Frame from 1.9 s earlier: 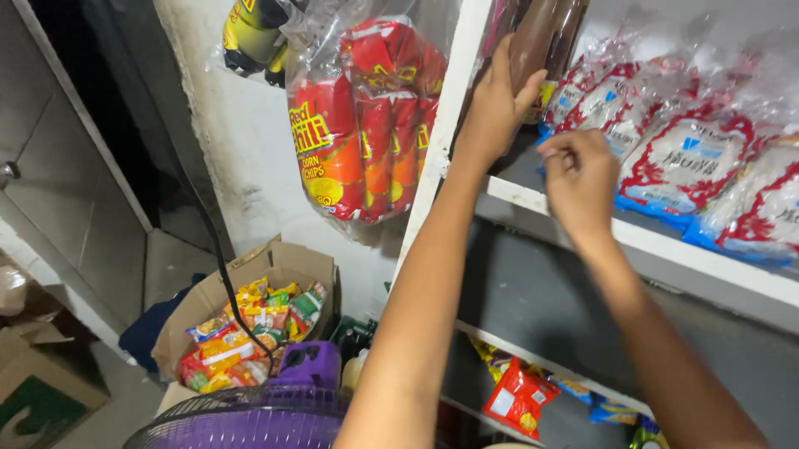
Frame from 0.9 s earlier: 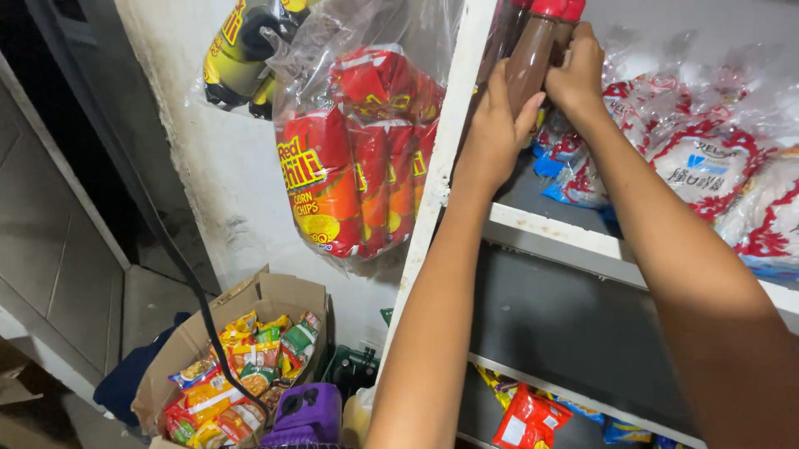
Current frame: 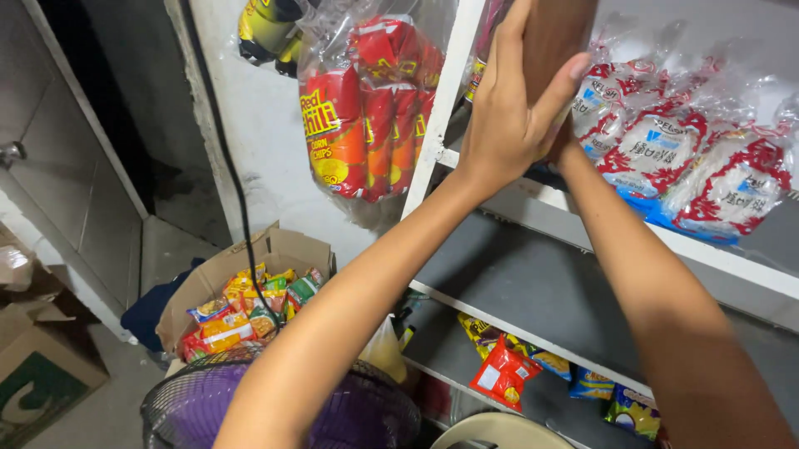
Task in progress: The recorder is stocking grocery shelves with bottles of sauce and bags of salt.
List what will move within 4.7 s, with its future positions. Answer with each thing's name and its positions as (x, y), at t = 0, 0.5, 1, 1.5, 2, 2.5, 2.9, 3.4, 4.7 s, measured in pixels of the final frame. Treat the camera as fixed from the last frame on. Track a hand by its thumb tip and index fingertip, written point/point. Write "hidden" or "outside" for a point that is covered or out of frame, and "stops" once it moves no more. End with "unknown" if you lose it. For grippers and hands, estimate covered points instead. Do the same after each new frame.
brown sauce bottle with red cap and yellow label: (556, 47) (450, 320) outside outside outside outside outside outside outside
brown sauce bottle with red cap and yellow label: (589, 142) (626, 263) outside outside outside outside outside outside outside
left hand: (580, 66)/(528, 1) (437, 260)/(451, 272) outside outside outside outside outside outside outside
right hand: (515, 97)/(528, 58) (597, 278)/(621, 241) outside outside outside outside outside outside outside

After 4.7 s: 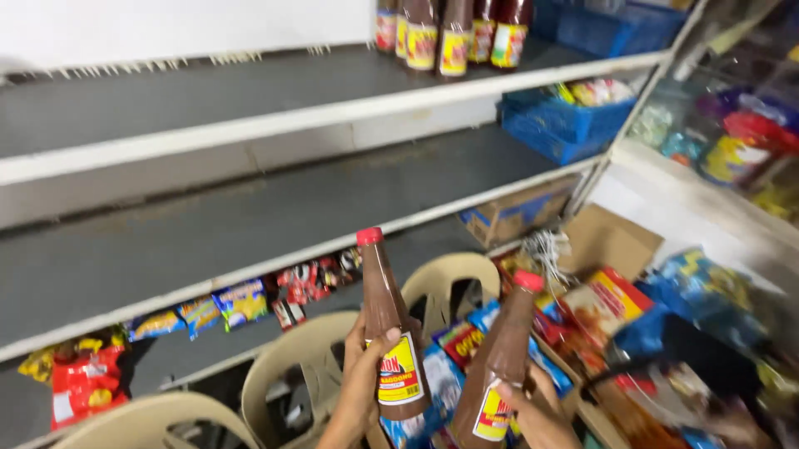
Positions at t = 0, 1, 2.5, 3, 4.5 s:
brown sauce bottle with red cap and yellow label: (391, 331) (351, 6) outside (359, 2) (387, 16)
brown sauce bottle with red cap and yellow label: (498, 368) outside outside outside outside
left hand: (395, 331)/(387, 299) (376, 28)/outside (380, 44)/(338, 27) (378, 54)/(335, 29) (394, 57)/(377, 46)
right hand: (504, 382)/(507, 352) (410, 22)/outside (364, 52)/(373, 54) (365, 53)/(368, 51) (503, 25)/(502, 26)

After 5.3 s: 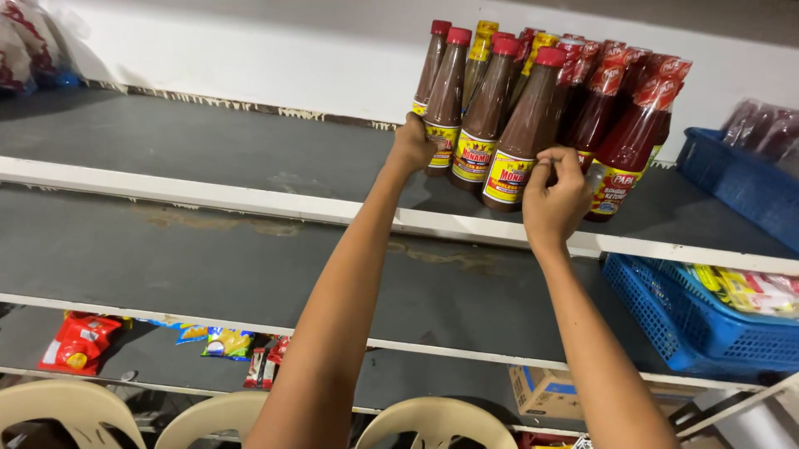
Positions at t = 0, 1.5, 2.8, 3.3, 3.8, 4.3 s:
brown sauce bottle with red cap and yellow label: (446, 102) (429, 94) (429, 94) (429, 94) (429, 94) hidden
brown sauce bottle with red cap and yellow label: (524, 131) (535, 122) (448, 101) (441, 109) (441, 109) hidden
left hand: (444, 143)/(419, 124) (533, 176)/(500, 142) (451, 152)/(421, 106) (432, 210)/(414, 182) (403, 333)/(399, 270) outside
right hand: (545, 159)/(544, 158) (568, 162)/(565, 156) (574, 163)/(567, 161) (566, 168)/(560, 167) (534, 207)/(525, 206) (371, 447)/(373, 438)

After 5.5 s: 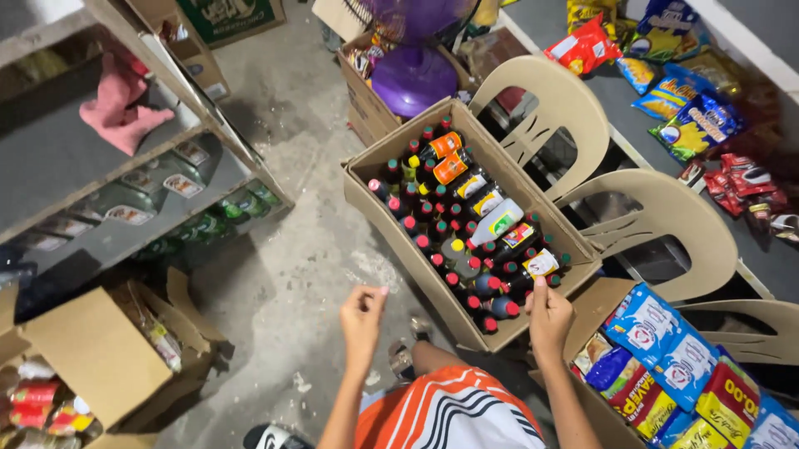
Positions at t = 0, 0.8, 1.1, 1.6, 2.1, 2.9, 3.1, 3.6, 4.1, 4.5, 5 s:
left hand: (383, 291)/(383, 298) (391, 186)/(395, 181) (403, 151)/(391, 166) outside outside outside outside outside outside outside outside
right hand: (542, 281)/(532, 307) (538, 184)/(522, 203) (537, 144)/(513, 169) outside outside outside outside outside outside outside outside

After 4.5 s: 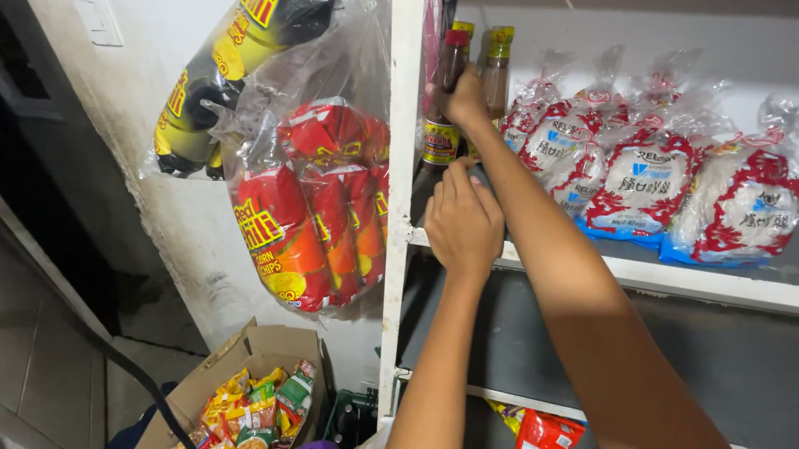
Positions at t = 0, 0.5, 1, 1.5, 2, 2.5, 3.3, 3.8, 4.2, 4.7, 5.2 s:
brown sauce bottle with red cap and yellow label: (443, 100) (482, 117) (643, 221) outside outside hidden outside outside outside outside outside
left hand: (476, 179)/(469, 165) (490, 183)/(444, 144) (663, 316)/(607, 210) outside unknown
right hand: (432, 85)/(466, 61) (467, 130)/(491, 74) (655, 283)/(686, 192) outside unknown

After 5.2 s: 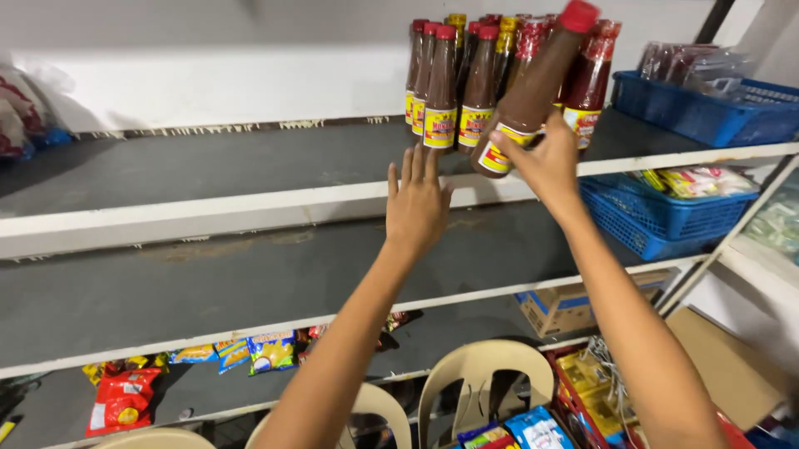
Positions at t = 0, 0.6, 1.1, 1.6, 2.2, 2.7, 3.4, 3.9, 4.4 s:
brown sauce bottle with red cap and yellow label: (531, 97) (476, 104) (468, 127) hidden hidden hidden hidden hidden hidden
left hand: (450, 186)/(429, 147) (421, 209)/(421, 175) (415, 212)/(419, 174) (371, 347)/(362, 315) outside outside outside outside outside
right hand: (494, 133)/(518, 106) (456, 151)/(494, 134) (457, 151)/(490, 133) unknown

